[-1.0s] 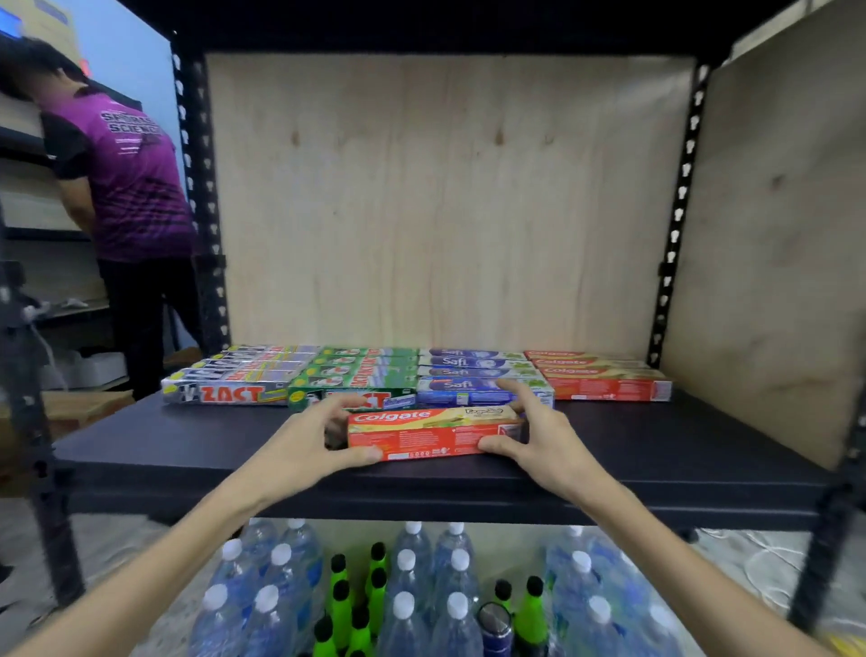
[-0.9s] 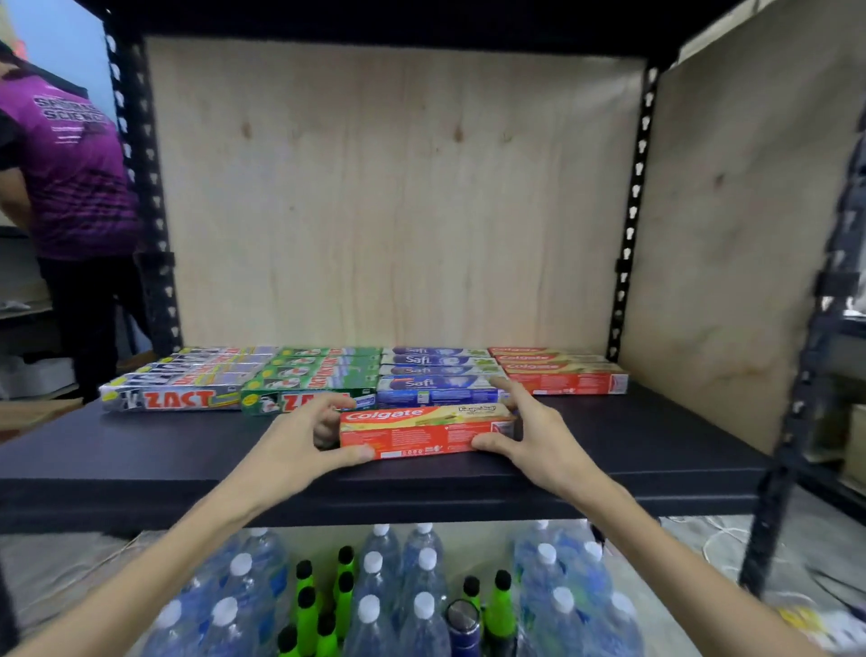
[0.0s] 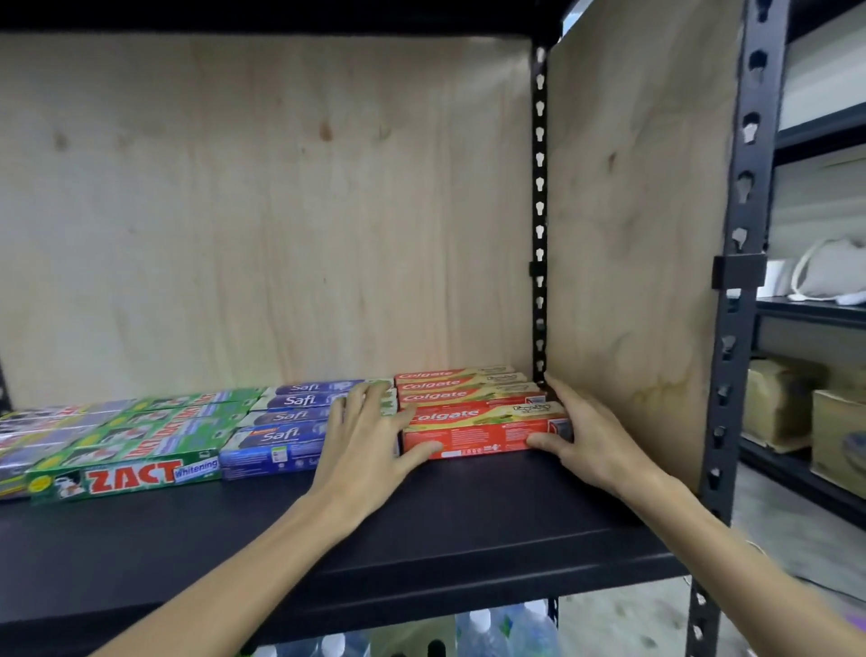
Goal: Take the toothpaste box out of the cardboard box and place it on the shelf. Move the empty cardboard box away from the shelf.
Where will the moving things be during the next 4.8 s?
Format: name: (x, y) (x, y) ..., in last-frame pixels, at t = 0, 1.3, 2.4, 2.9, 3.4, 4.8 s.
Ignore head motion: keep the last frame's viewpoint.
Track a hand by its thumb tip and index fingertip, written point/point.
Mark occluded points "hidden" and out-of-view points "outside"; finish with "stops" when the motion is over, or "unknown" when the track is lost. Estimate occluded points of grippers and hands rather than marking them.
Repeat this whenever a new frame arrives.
left hand: (441, 439)/(418, 396) (437, 428)/(399, 367) outside outside outside unknown
right hand: (529, 436)/(549, 372) (511, 424)/(540, 360) outside outside outside outside

